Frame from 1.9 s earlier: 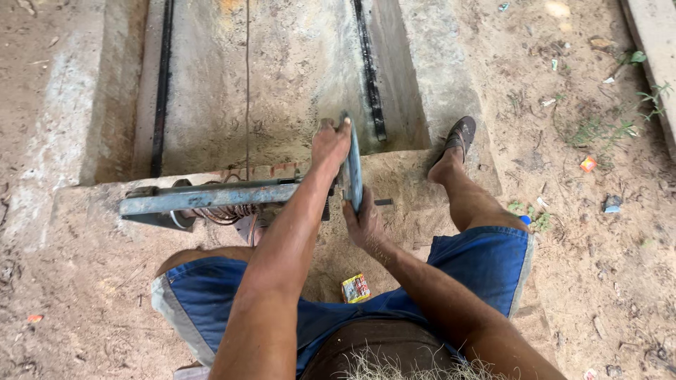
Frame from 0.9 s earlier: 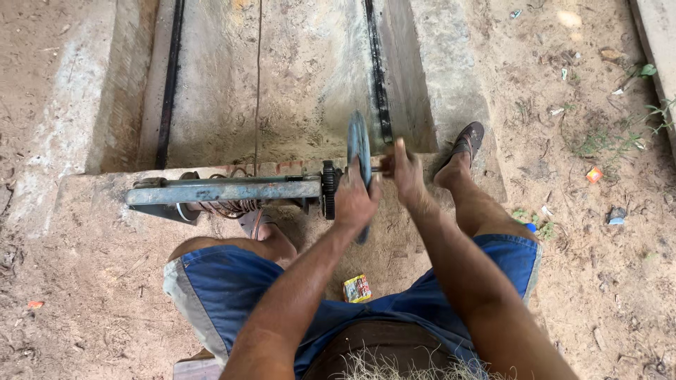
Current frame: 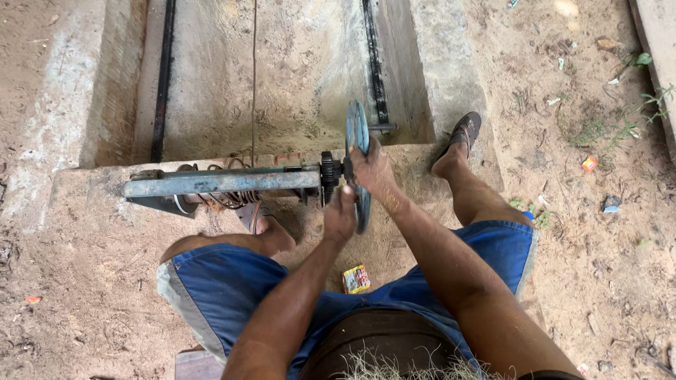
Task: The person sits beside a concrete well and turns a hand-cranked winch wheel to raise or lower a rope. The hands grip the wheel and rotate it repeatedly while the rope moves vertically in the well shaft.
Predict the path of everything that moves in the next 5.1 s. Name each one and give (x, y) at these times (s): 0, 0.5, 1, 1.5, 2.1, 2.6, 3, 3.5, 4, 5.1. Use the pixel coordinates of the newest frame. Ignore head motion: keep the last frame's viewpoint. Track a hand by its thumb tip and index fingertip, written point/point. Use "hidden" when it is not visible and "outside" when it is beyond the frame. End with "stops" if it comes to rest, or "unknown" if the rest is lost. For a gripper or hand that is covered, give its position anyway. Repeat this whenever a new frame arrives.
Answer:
left hand: (346, 189)/(354, 195) (341, 128)/(343, 131) (371, 126)/(365, 116) (374, 164)/(349, 151) (369, 206)/(349, 187) (370, 216)/(356, 204) (335, 172)/(324, 166) (361, 118)/(347, 137) (366, 165)/(346, 152) (356, 201)/(357, 200)
right hand: (357, 149)/(359, 141) (358, 193)/(376, 169) (356, 212)/(367, 190) (358, 237)/(358, 233) (365, 123)/(369, 115) (341, 144)/(356, 118) (343, 181)/(347, 163) (341, 218)/(352, 177) (349, 238)/(346, 209) (353, 151)/(360, 150)

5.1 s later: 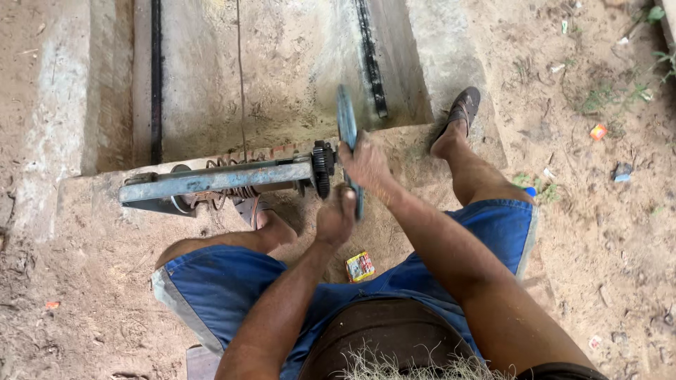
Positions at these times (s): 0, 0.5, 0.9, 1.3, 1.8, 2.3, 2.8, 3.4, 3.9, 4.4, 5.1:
left hand: (351, 193)/(353, 191) (321, 124)/(321, 126) (349, 102)/(335, 113) (356, 132)/(346, 133) (363, 179)/(334, 156) (361, 200)/(336, 174) (323, 169)/(317, 163) (343, 112)/(330, 120) (357, 134)/(344, 135) (363, 196)/(346, 177) (322, 182)/(327, 178)
right hand: (345, 142)/(353, 140) (341, 197)/(354, 193) (343, 223)/(355, 205) (363, 221)/(356, 211) (348, 108)/(353, 112) (329, 125)/(332, 126) (343, 158)/(347, 151) (350, 204)/(352, 192) (353, 225)/(355, 215) (361, 142)/(361, 131) (341, 168)/(348, 169)

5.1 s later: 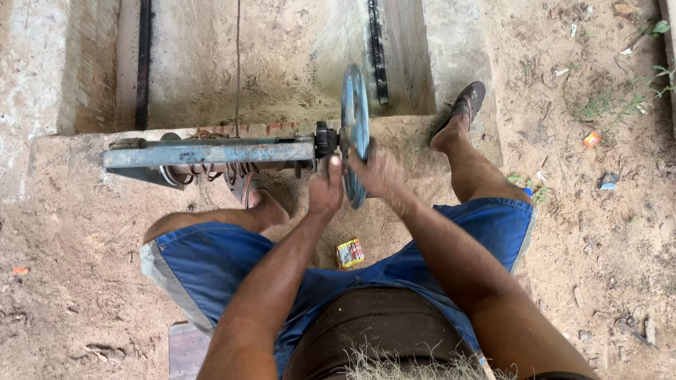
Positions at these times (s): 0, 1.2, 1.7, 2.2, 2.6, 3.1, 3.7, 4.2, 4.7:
left hand: (336, 161)/(338, 158) (363, 106)/(348, 120) (362, 137)/(346, 130) (370, 174)/(354, 150) (322, 150)/(321, 150) (341, 91)/(326, 90) (373, 112)/(354, 113) (372, 143)/(355, 138) (372, 165)/(352, 147)
right hand: (355, 149)/(361, 151) (367, 200)/(355, 190) (351, 86)/(354, 103) (348, 110)/(353, 100) (353, 141)/(364, 120) (349, 183)/(359, 167) (361, 204)/(360, 187) (379, 120)/(387, 80) (388, 91)/(378, 101)

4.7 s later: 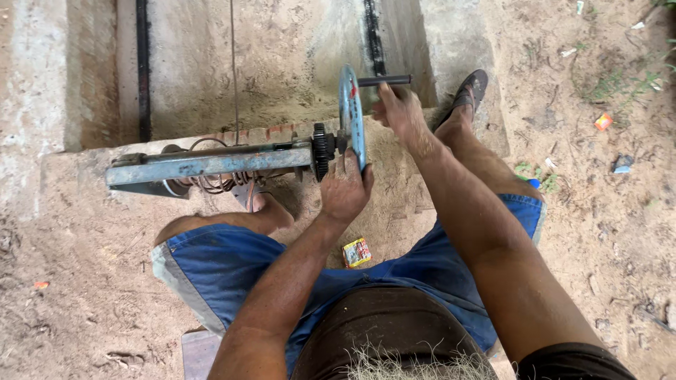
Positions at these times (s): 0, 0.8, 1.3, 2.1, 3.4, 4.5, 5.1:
left hand: (372, 166)/(350, 149) (334, 150)/(331, 147) (353, 94)/(342, 94) (374, 133)/(348, 112) (333, 143)/(329, 132) (374, 113)/(360, 125) (373, 165)/(352, 146)
right hand: (385, 89)/(376, 100) (355, 137)/(364, 127) (355, 173)/(367, 154) (388, 166)/(387, 163) (351, 136)/(355, 124) (356, 206)/(355, 195) (352, 94)/(355, 102)

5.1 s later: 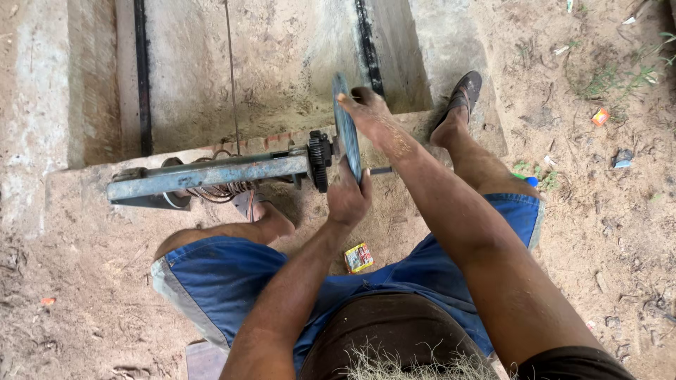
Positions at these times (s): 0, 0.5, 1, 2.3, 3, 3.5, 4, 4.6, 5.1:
left hand: (368, 170)/(345, 152) (370, 199)/(361, 184) (344, 194)/(348, 190) (361, 130)/(346, 127) (368, 182)/(346, 160) (372, 194)/(364, 179) (327, 154)/(325, 153) (365, 104)/(339, 112) (366, 125)/(340, 112)
right hand: (343, 100)/(347, 108) (339, 116)/(349, 109) (348, 153)/(350, 135) (380, 150)/(356, 156) (337, 84)/(338, 92) (335, 103)/(343, 97) (344, 150)/(361, 124) (351, 183)/(366, 154) (366, 171)/(355, 175)

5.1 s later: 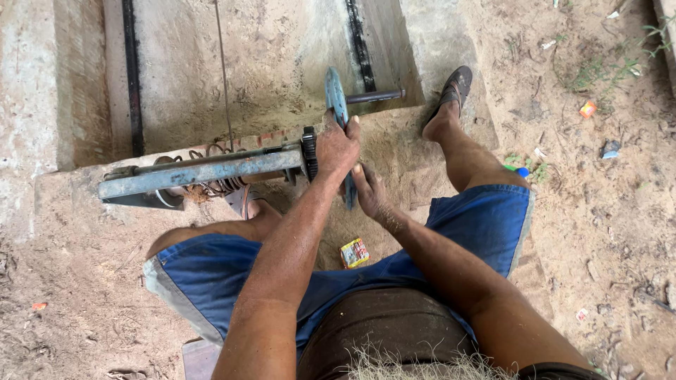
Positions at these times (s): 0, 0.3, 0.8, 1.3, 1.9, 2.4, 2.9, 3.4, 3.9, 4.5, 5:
blue metal winch handwheel: (339, 135) (337, 136) (335, 128) (336, 127) (337, 132) (340, 144) (345, 153) (335, 149) (340, 142) (340, 142) (330, 148)
left hand: (353, 122)/(326, 109) (352, 139)/(326, 123) (354, 156)/(323, 137) (359, 173)/(329, 150) (337, 190)/(330, 184) (318, 82)/(312, 85) (352, 74)/(339, 72) (339, 92)/(329, 97) (341, 81)/(335, 87) (343, 78)/(338, 84) (333, 84)/(328, 91)
right hand: (354, 168)/(344, 172) (364, 168)/(355, 173) (331, 136)/(345, 136) (327, 133)/(345, 137) (335, 190)/(355, 173) (344, 219)/(356, 192) (350, 223)/(358, 210) (344, 213)/(341, 204) (339, 199)/(338, 190) (331, 184)/(330, 175) (320, 179)/(319, 170)

